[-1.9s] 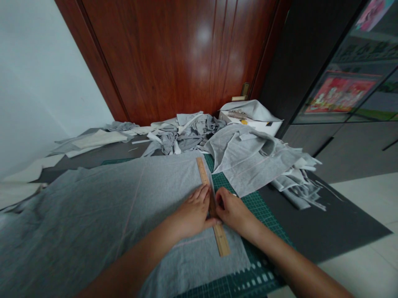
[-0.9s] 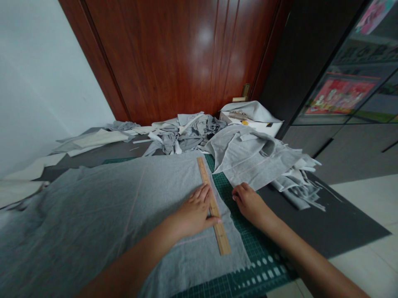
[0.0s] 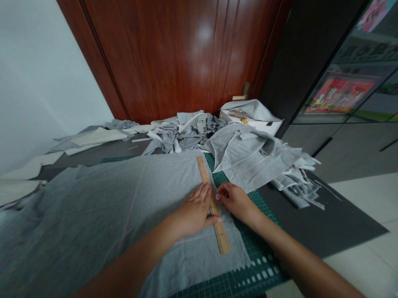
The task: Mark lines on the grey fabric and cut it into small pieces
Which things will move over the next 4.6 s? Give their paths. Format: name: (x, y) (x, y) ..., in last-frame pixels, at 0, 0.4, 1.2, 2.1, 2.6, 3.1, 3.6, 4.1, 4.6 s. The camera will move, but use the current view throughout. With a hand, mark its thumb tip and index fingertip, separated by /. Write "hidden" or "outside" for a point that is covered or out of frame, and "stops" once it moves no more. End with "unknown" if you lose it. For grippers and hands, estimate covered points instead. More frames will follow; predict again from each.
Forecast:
small pink tailor's chalk: (218, 197) (217, 197) (218, 201) (221, 213) (222, 207) (221, 208) (219, 202) (219, 205) (220, 207)
right hand: (220, 196)/(217, 197) (219, 196)/(216, 198) (222, 200)/(218, 201) (225, 211)/(221, 214) (225, 206)/(223, 208) (225, 206)/(223, 208) (222, 201)/(219, 204) (223, 203)/(219, 205) (224, 206)/(220, 209)

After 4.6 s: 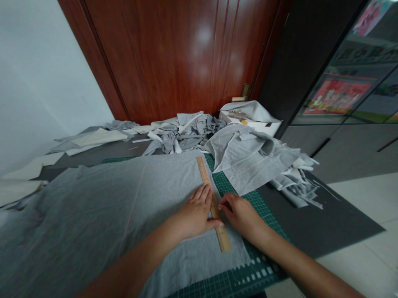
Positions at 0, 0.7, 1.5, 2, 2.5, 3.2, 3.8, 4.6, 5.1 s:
wooden ruler: (214, 204) (213, 204) (213, 203) (213, 203) (213, 203) (210, 200) (204, 201) (192, 199) (175, 196)
small pink tailor's chalk: (220, 207) (219, 205) (224, 219) (228, 230) (221, 183) (221, 179) (220, 178) (224, 174) (215, 186)
left hand: (222, 225)/(213, 192) (223, 224)/(213, 192) (221, 224)/(212, 191) (221, 224)/(212, 191) (221, 224)/(215, 194) (198, 199)/(212, 195) (195, 199)/(210, 196) (194, 191)/(197, 177) (180, 187)/(186, 170)
right hand: (223, 205)/(220, 208) (223, 203)/(220, 206) (227, 220)/(225, 224) (234, 225)/(230, 229) (223, 184)/(220, 185) (225, 179)/(220, 180) (222, 179)/(218, 179) (225, 171)/(223, 176) (215, 186)/(215, 190)

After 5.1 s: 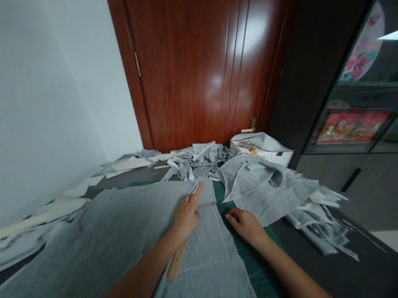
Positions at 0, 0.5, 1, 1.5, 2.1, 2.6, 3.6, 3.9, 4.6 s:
wooden ruler: (188, 222) (182, 224) (186, 228) (176, 219) (198, 180) (196, 166) (179, 203) (183, 210) (181, 201)
large grey fabric sheet: (137, 242) (137, 242) (137, 242) (137, 242) (139, 235) (155, 226) (236, 234) (233, 230) (233, 230)
small pink tailor's chalk: (227, 216) hidden hidden hidden hidden hidden hidden hidden (225, 195)
left hand: (193, 213)/(200, 197) (187, 208)/(191, 199) (193, 213)/(191, 208) (185, 205)/(188, 203) (196, 185)/(199, 180) (197, 172)/(199, 171) (186, 194)/(190, 188) (191, 200)/(192, 194) (192, 202)/(199, 194)
right hand: (227, 216)/(228, 220) (225, 227)/(225, 231) (225, 224)/(230, 230) (227, 222)/(226, 226) (221, 230)/(217, 220) (230, 220)/(222, 217) (229, 204)/(227, 203) (223, 197)/(219, 198) (226, 195)/(222, 197)

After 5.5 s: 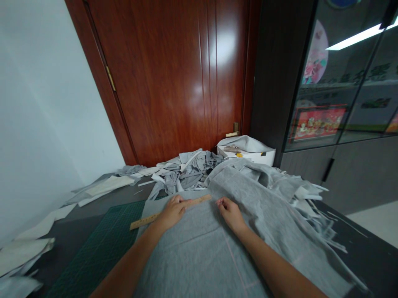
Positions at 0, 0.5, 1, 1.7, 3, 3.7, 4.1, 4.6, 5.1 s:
wooden ruler: (174, 209) (171, 208) (174, 218) (177, 205) (180, 207) (179, 208) (177, 209) (181, 208) (182, 208)
small pink tailor's chalk: (219, 202) (218, 204) (217, 204) (218, 203) hidden hidden hidden (169, 216) (174, 214)
left hand: (184, 208)/(192, 203) (175, 206)/(183, 207) (189, 219)/(193, 213) (192, 202)/(193, 202) (155, 215)/(162, 208) (151, 218)/(158, 213) (136, 218)/(146, 207) (144, 220)/(156, 211) (149, 221)/(157, 212)
right hand: (220, 204)/(216, 206) (219, 204)/(215, 206) (218, 205)/(215, 207) (219, 205)/(214, 206) (217, 213)/(214, 215) (217, 217)/(214, 219) (209, 213)/(205, 213) (169, 214)/(168, 216) (174, 213)/(170, 215)

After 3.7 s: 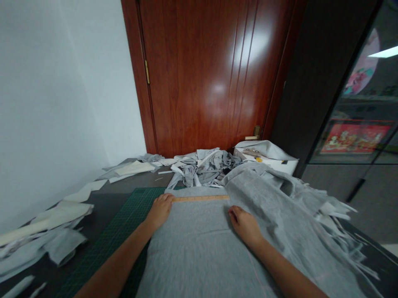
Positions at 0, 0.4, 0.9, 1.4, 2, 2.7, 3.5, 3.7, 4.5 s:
wooden ruler: (195, 199) (194, 199) (198, 199) (198, 200) (196, 199) (154, 180) (191, 188) (192, 191) (193, 196)
left hand: (170, 203)/(176, 199) (158, 200)/(166, 192) (164, 203)/(175, 197) (168, 205)/(175, 198) (170, 204)/(172, 206) (182, 189)/(181, 188) (159, 190)/(158, 191) (162, 193)/(162, 194) (160, 201)/(162, 201)
right hand: (233, 214)/(229, 215) (225, 209)/(221, 208) (187, 202)/(187, 204) (192, 202)/(189, 203) (194, 206)/(190, 209) (189, 192)/(186, 197) (223, 186)/(223, 191) (225, 189)/(226, 189) (227, 195)/(228, 196)

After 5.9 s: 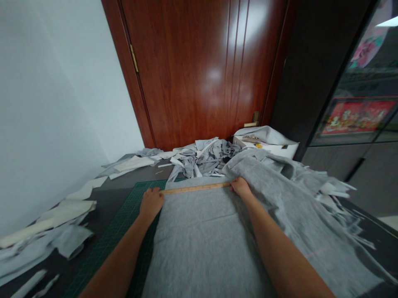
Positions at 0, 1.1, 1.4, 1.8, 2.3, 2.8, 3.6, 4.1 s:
small pink tailor's chalk: hidden (220, 182) (225, 175) (229, 171) (209, 183) (182, 193) (189, 192) (193, 191)
left hand: (159, 193)/(159, 190) (166, 196)/(178, 192) (166, 197)/(179, 192) (166, 197)/(178, 192) (164, 196)/(174, 191) (168, 197)/(178, 193) stops

